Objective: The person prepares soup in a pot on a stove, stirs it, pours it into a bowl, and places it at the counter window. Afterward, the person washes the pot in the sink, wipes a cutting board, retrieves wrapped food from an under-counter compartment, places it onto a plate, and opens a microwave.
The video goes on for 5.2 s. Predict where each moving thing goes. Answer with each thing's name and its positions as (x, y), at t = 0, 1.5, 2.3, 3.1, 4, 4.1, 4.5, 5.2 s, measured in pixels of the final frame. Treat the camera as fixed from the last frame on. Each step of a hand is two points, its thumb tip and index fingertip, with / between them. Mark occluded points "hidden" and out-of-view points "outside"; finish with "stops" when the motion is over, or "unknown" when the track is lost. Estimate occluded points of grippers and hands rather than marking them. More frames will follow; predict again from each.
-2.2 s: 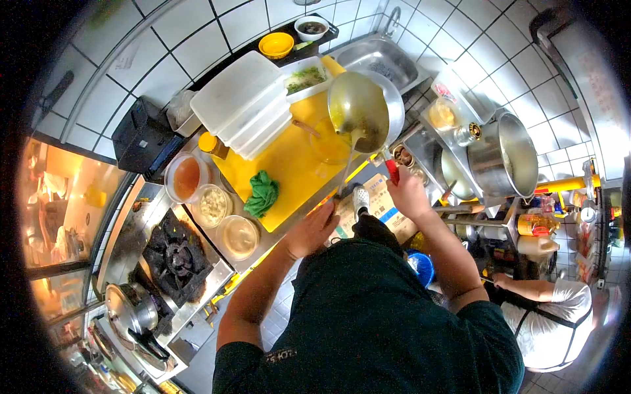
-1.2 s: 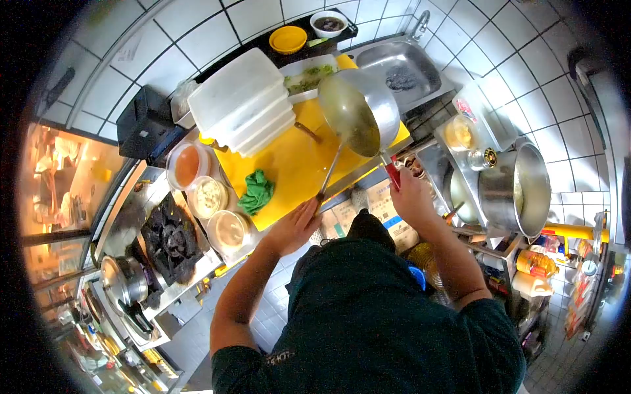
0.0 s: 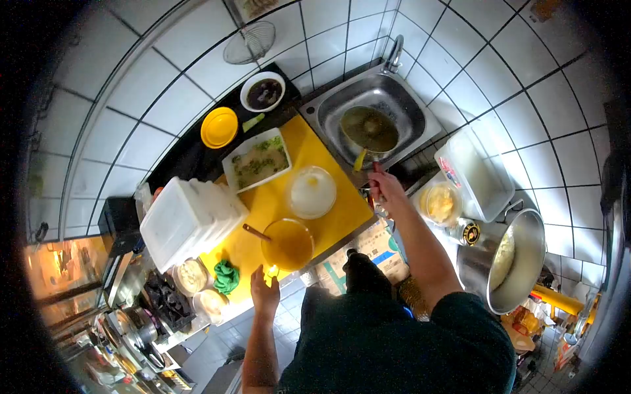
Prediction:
saucepan with red handle: (370, 131) (367, 112) (367, 112) (367, 112) hidden hidden hidden hidden
glass bowl of yellow soup: (287, 244) (289, 250) (293, 249) (242, 333) (217, 393) outside outside outside
paper order ticket: hidden hidden hidden hidden (113, 327) (163, 391) outside (139, 376)
left hand: (272, 277)/(262, 266) (288, 269)/(285, 269) (296, 273)/(296, 274) (255, 353)/(257, 353) outside outside outside outside
right hand: (372, 173)/(373, 177) (399, 70)/(400, 73) (404, 108)/(410, 95) (179, 284)/(168, 264) (116, 332)/(108, 321) (159, 389)/(151, 384) outside (138, 376)/(138, 374)

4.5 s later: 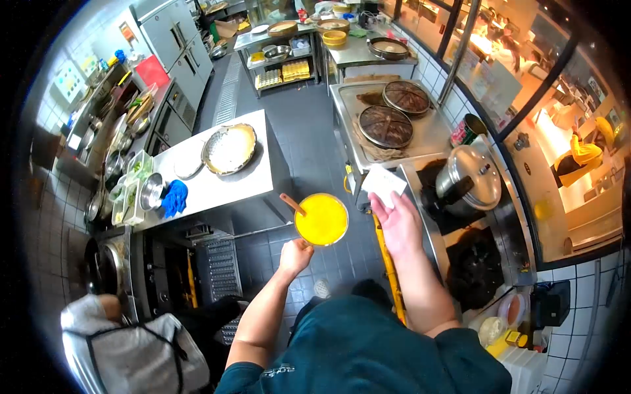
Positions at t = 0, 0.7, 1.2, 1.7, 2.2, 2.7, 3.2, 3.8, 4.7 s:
glass bowl of yellow soup: (321, 219) (287, 84) (286, 53) (318, 25) (360, 19) (394, 30) (418, 39) (438, 41) (440, 43)
paper order ticket: (384, 184) (366, 75) (350, 44) (409, 32) (440, 34) (417, 15) (422, 24) (435, 47) (438, 46)
sliding window pane with red handle: hidden hidden (432, 28) (432, 28) (434, 26) (419, 12) (414, 7) stops
left hand: (310, 247)/(307, 247) (282, 99)/(281, 103) (278, 64)/(275, 67) (308, 29)/(304, 31) (349, 20)/(348, 21) (381, 28)/(381, 29) (405, 35)/(404, 37) (427, 38)/(425, 39) (429, 41)/(430, 40)
right hand: (394, 193)/(386, 184) (368, 73)/(367, 75) (353, 41)/(353, 42) (410, 30)/(411, 32) (440, 32)/(446, 31) (418, 14)/(421, 15) (421, 22)/(424, 22) (434, 46)/(436, 46) (411, 13)/(413, 12)

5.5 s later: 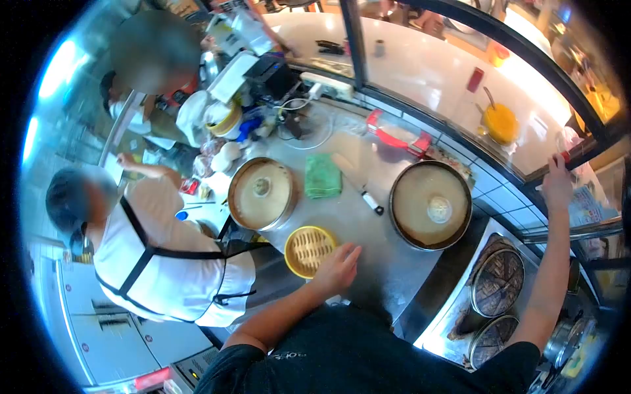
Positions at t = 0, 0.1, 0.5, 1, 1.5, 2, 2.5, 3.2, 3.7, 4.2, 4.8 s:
sliding window pane with red handle: (513, 113) (514, 113) (529, 134) (529, 134) hidden hidden hidden hidden hidden hidden hidden
left hand: (354, 267)/(359, 249) (342, 276)/(346, 258) (322, 308)/(326, 293) (362, 364)/(376, 359) outside (507, 391)/(503, 389) outside outside/(551, 393) unknown
right hand: (550, 173)/(550, 156) (551, 173)/(552, 157) (479, 308)/(494, 286) outside outside outside outside unknown

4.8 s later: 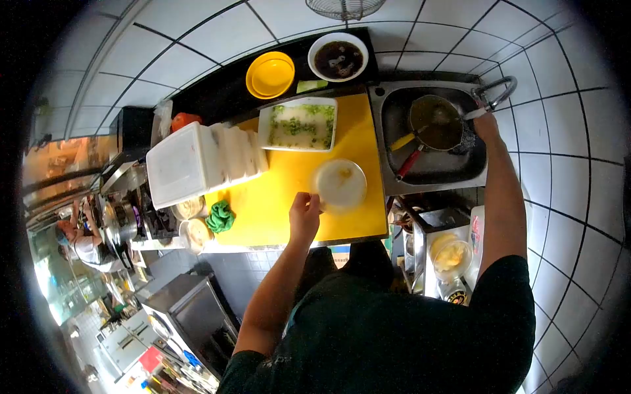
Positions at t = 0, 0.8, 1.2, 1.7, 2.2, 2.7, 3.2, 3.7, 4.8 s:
clear round tub of white powder: (339, 185) (248, 214) stops
left hand: (315, 196)/(316, 199) (267, 234)/(280, 238) (300, 146)/(310, 146) (311, 213)/(319, 216) (319, 234)/(324, 234) (322, 236)/(327, 237) (306, 254)/(307, 255) (289, 293)/(287, 295) (299, 297)/(303, 304)
right hand: (475, 114)/(475, 108) (459, 112)/(448, 111) (459, 116)/(454, 114) (450, 127)/(447, 128) (405, 157)/(406, 162) (399, 153)/(397, 160) (449, 144)/(464, 139) (455, 109)/(448, 111) (488, 105)/(487, 102)

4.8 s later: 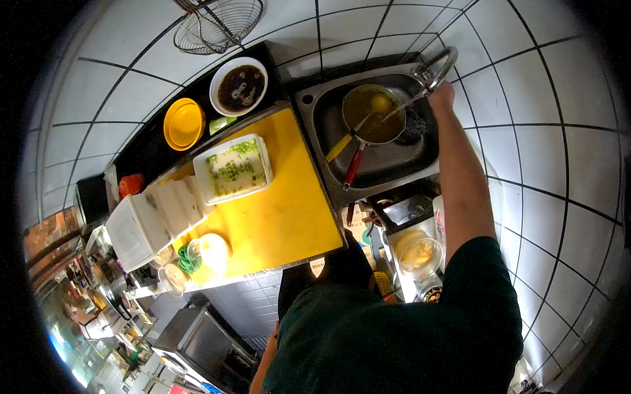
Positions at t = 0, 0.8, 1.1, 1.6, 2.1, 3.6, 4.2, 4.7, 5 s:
left hand: (281, 317)/(286, 323) (281, 320)/(287, 325) (281, 317)/(288, 323) (281, 316)/(288, 321) (277, 325)/(288, 328) (196, 362)/(202, 364) (153, 369)/(155, 374) (156, 358)/(164, 364) (156, 358)/(163, 365)
right hand: (432, 83)/(431, 80) (429, 82)/(432, 80) (429, 81)/(433, 80) (430, 81)/(434, 80) (394, 119)/(399, 115) (152, 356)/(148, 352) (140, 353)/(139, 352) (132, 348)/(133, 347) (138, 356)/(139, 355)

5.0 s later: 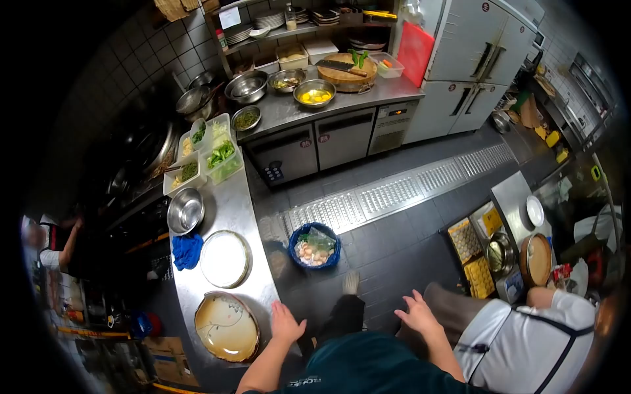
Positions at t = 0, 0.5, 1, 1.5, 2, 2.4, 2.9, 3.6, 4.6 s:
steel bowl of mixed food: (287, 80) (287, 80) (287, 80) (287, 76) (264, 68) (246, 83) stops
steel bowl of cracked eggs: (314, 95) (314, 95) (314, 95) (314, 95) (314, 95) (314, 95) (314, 95) (307, 94) (287, 95)
left hand: (304, 321)/(280, 304) (300, 274)/(289, 261) (281, 91)/(278, 94) (281, 82)/(279, 81) (258, 74)/(257, 73) (239, 88)/(239, 89) (280, 101)/(278, 104) (302, 103)/(299, 104) (273, 104)/(275, 106)
right hand: (398, 313)/(406, 298) (409, 189)/(413, 180) (414, 134)/(418, 134) (422, 115)/(427, 118) (388, 105)/(394, 109) (350, 65)/(352, 66) (351, 64)/(351, 57) (355, 65)/(353, 63) (347, 68)/(346, 66)

